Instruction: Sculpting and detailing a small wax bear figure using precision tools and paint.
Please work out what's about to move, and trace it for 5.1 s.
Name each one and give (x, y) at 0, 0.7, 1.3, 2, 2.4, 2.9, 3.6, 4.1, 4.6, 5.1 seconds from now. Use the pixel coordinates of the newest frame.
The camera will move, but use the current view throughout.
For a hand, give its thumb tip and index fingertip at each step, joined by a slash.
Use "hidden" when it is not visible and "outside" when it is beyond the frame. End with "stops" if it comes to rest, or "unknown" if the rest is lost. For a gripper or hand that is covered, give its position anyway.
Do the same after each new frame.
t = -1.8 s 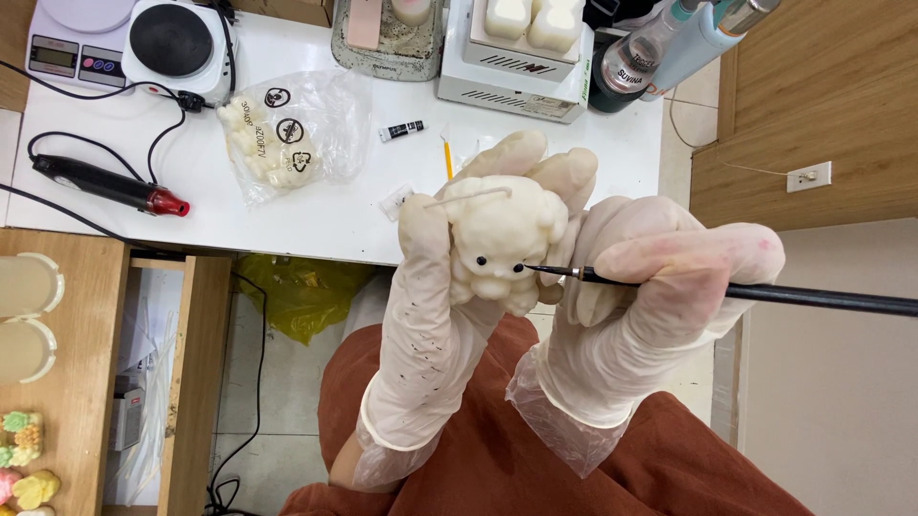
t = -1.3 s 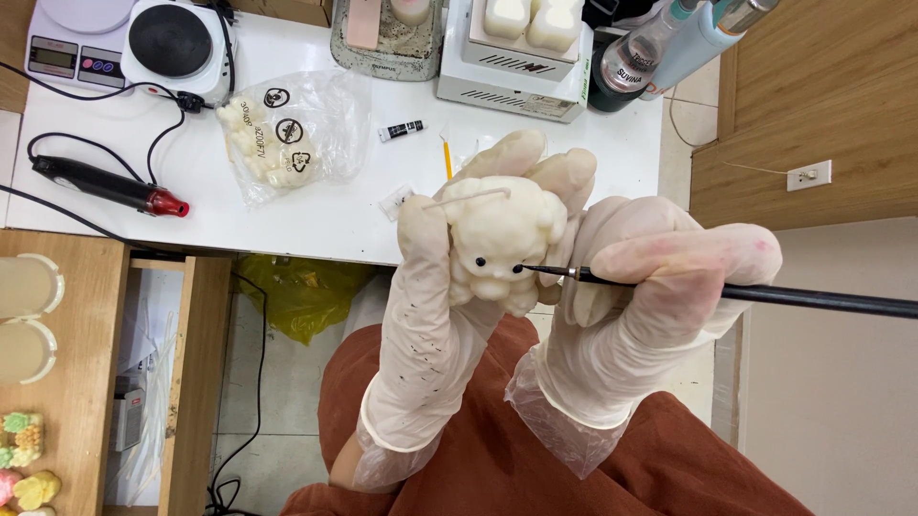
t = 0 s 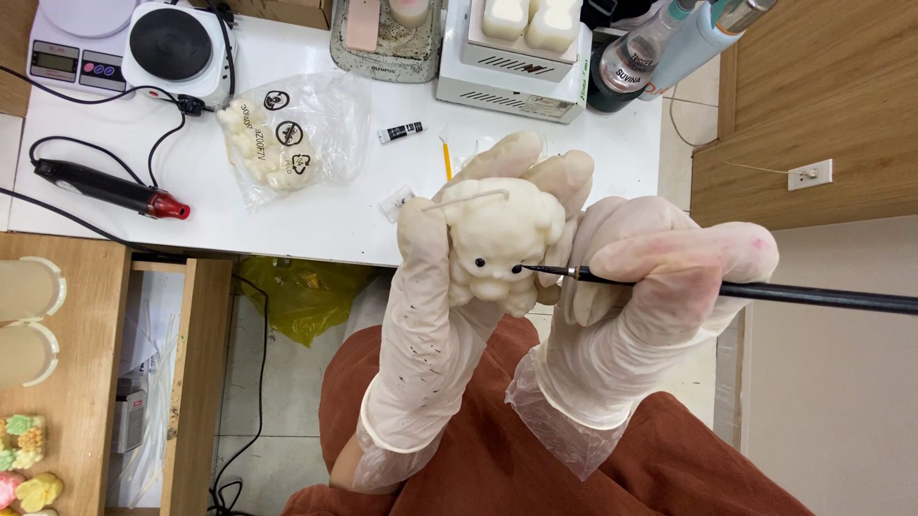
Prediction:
thin black paintbrush: (720, 288) (728, 289) (736, 288) (742, 271) (745, 296) (722, 330) (723, 328) (730, 330) (793, 342) (839, 355)
right hand: (714, 266)/(642, 265) (706, 273)/(631, 274) (711, 273)/(636, 267) (733, 265)/(646, 264) (728, 321)/(681, 275) (670, 298)/(667, 280) (665, 306)/(658, 280) (664, 306)/(654, 273) (665, 308)/(614, 295) (668, 298)/(621, 285)

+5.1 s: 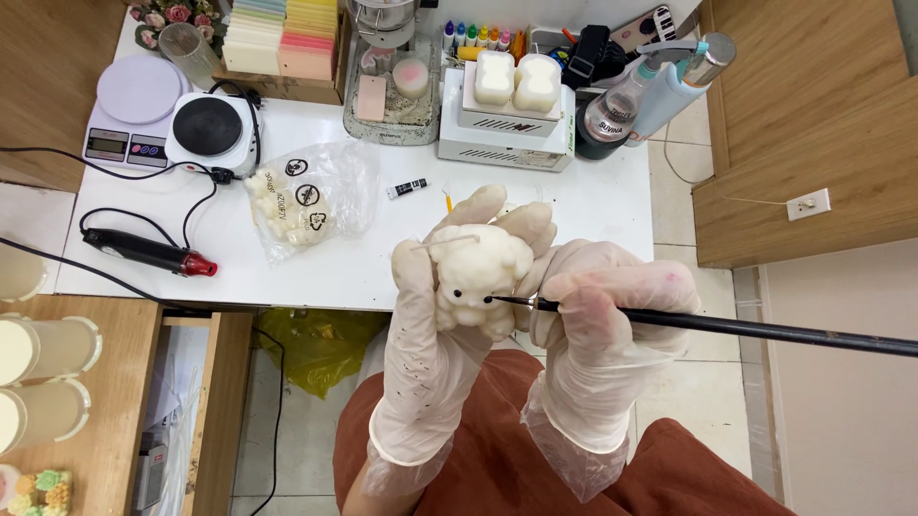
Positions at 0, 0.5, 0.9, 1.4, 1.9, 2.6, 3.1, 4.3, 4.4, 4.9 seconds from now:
large white wax bear figure: (478, 280) (476, 276) (371, 247) (239, 250) (269, 236) (283, 227) (300, 216) (447, 325) (452, 327) (471, 349)
thin black paintbrush: (703, 324) (705, 321) (701, 257) (338, 275) (335, 252) (385, 269) stops
yellow sculpting tool with white tips: (449, 204) (449, 204) (449, 204) (449, 204) (449, 204) (386, 199) (370, 176) (774, 364) (784, 402) (769, 459)
left hand: (392, 244)/(485, 197) (389, 246)/(484, 199) (284, 223)/(370, 177) (163, 254)/(213, 213) (211, 240)/(250, 199) (219, 226)/(265, 187) (216, 206)/(289, 153) (319, 332)/(437, 221) (336, 349)/(432, 220) (334, 361)/(448, 229)
right hand: (600, 298)/(575, 295) (589, 292)/(575, 295) (642, 208)/(628, 211) (414, 254)/(407, 240) (408, 257)/(388, 241) (428, 212)/(436, 209) (433, 199)/(447, 186) (704, 365)/(638, 327) (702, 379)/(641, 342) (700, 455)/(662, 397)

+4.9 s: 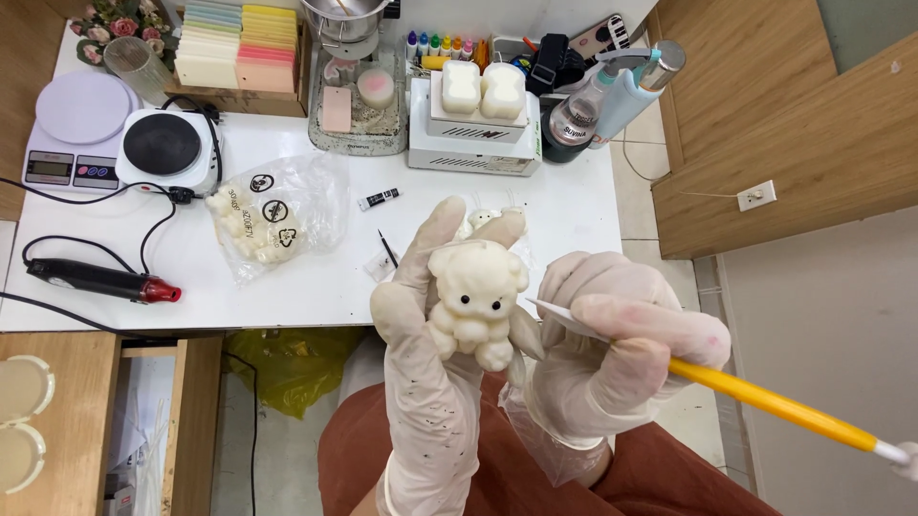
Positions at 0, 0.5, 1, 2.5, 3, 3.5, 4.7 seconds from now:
large white wax bear figure: (476, 301) (481, 306) (479, 308) (482, 311) (479, 310) (480, 307) (435, 263)
yellow sculpting tool with white tips: (721, 383) (705, 376) (692, 370) (695, 354) (696, 352) (699, 339) (690, 300)
left hand: (374, 303)/(446, 209) (383, 298)/(467, 217) (374, 300)/(461, 219) (376, 296)/(467, 223) (374, 292)/(467, 221) (377, 287)/(466, 220) (342, 252)/(416, 186)
right hand: (657, 350)/(629, 320) (659, 361)/(622, 329) (619, 354)/(591, 315) (625, 344)/(588, 316) (622, 343)/(584, 318) (624, 330)/(582, 303) (641, 303)/(592, 301)

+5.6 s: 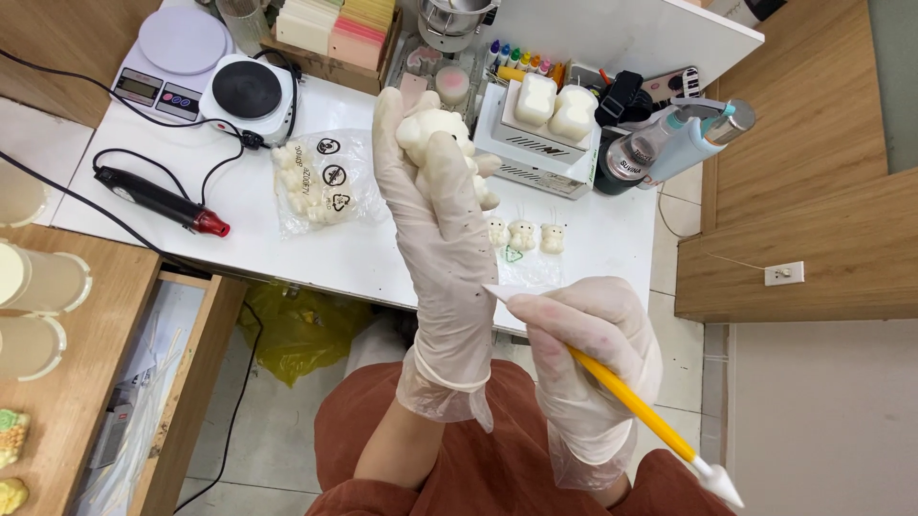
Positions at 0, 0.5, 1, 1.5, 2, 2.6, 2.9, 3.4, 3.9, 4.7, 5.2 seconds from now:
large white wax bear figure: (439, 143) (498, 199) (544, 225) (576, 254) (579, 262) (583, 264) (582, 267) (585, 268) (585, 269) (534, 230) (531, 240)
yellow sculpting tool with white tips: (612, 384) (796, 492) (754, 341) (759, 391) (756, 388) (755, 390) (753, 394) (757, 397) (759, 393) (683, 422) (760, 429)
left hand: (438, 153)/(394, 95) (412, 183)/(479, 112) (472, 203)/(528, 140) (525, 239)/(550, 167) (524, 245)/(552, 177) (529, 245)/(555, 181) (531, 249)/(556, 185) (538, 256)/(559, 187) (541, 256)/(557, 187) (513, 216)/(507, 161) (460, 231)/(515, 153)
right hand: (517, 315)/(519, 304) (723, 497)/(749, 461) (705, 294)/(664, 285) (734, 362)/(701, 315) (719, 357)/(688, 313) (724, 359)/(694, 318) (721, 365)/(687, 320) (725, 371)/(690, 325) (726, 366)/(693, 320) (620, 387)/(585, 355) (704, 414)/(673, 359)

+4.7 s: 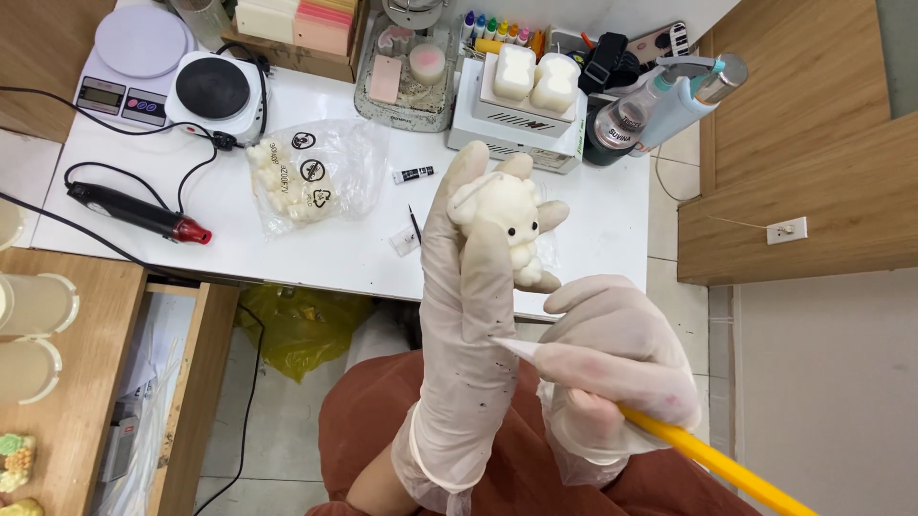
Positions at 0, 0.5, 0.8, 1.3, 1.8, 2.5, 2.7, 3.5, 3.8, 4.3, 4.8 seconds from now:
large white wax bear figure: (505, 226) (497, 241) (511, 257) (528, 271) (544, 279) (546, 281) (547, 281) (549, 283) (551, 284) (557, 287) (560, 288)
yellow sculpting tool with white tips: (663, 430) (744, 434) (778, 375) (759, 359) (762, 362) (757, 356) (758, 353) (763, 348) (765, 343) (769, 340) (771, 333)
left hand: (478, 215)/(474, 153) (413, 240)/(478, 146) (404, 215)/(514, 154) (423, 231)/(536, 179) (449, 240)/(552, 186) (448, 236)/(558, 189) (450, 237)/(559, 190) (456, 236)/(559, 192) (455, 236)/(562, 195) (473, 235)/(566, 202) (482, 239)/(569, 203)
right hand: (595, 397)/(562, 360) (683, 422)/(653, 359) (740, 367)/(678, 327) (721, 345)/(665, 303) (737, 353)/(674, 322) (728, 350)/(667, 310) (731, 349)/(667, 312) (734, 340)/(667, 307) (739, 334)/(671, 310) stops

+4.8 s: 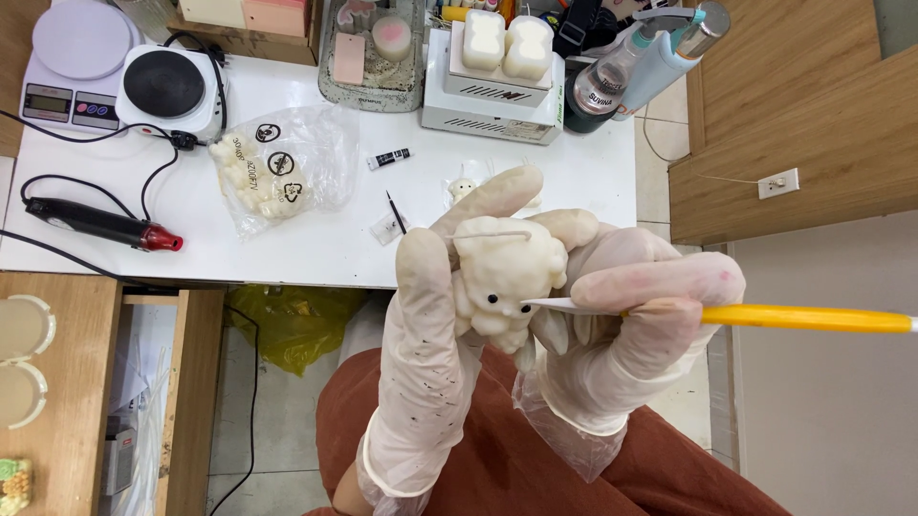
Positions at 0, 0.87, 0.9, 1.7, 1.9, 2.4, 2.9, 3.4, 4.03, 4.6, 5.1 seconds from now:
yellow sculpting tool with white tips: (724, 314) (716, 294) (715, 294) (716, 289) (716, 289) (715, 285) (714, 282) (714, 280) (714, 282) (716, 280) (744, 308)
left hand: (404, 242)/(517, 186) (405, 244)/(510, 185) (405, 245)/(510, 186) (481, 216)/(513, 190) (483, 216)/(522, 197) (432, 245)/(510, 187) (452, 221)/(517, 190) (484, 199)/(545, 221) (465, 218)/(519, 186) (466, 204)/(527, 200) (417, 223)/(522, 175)
right hand: (691, 320)/(624, 288) (682, 306)/(615, 288) (681, 305)/(615, 287) (677, 306)/(614, 286) (673, 310)/(603, 295) (666, 306)/(599, 297) (672, 303)/(602, 294) (665, 296)/(599, 292) (673, 299)/(604, 292) (676, 303)/(610, 289) (725, 292)/(637, 294)

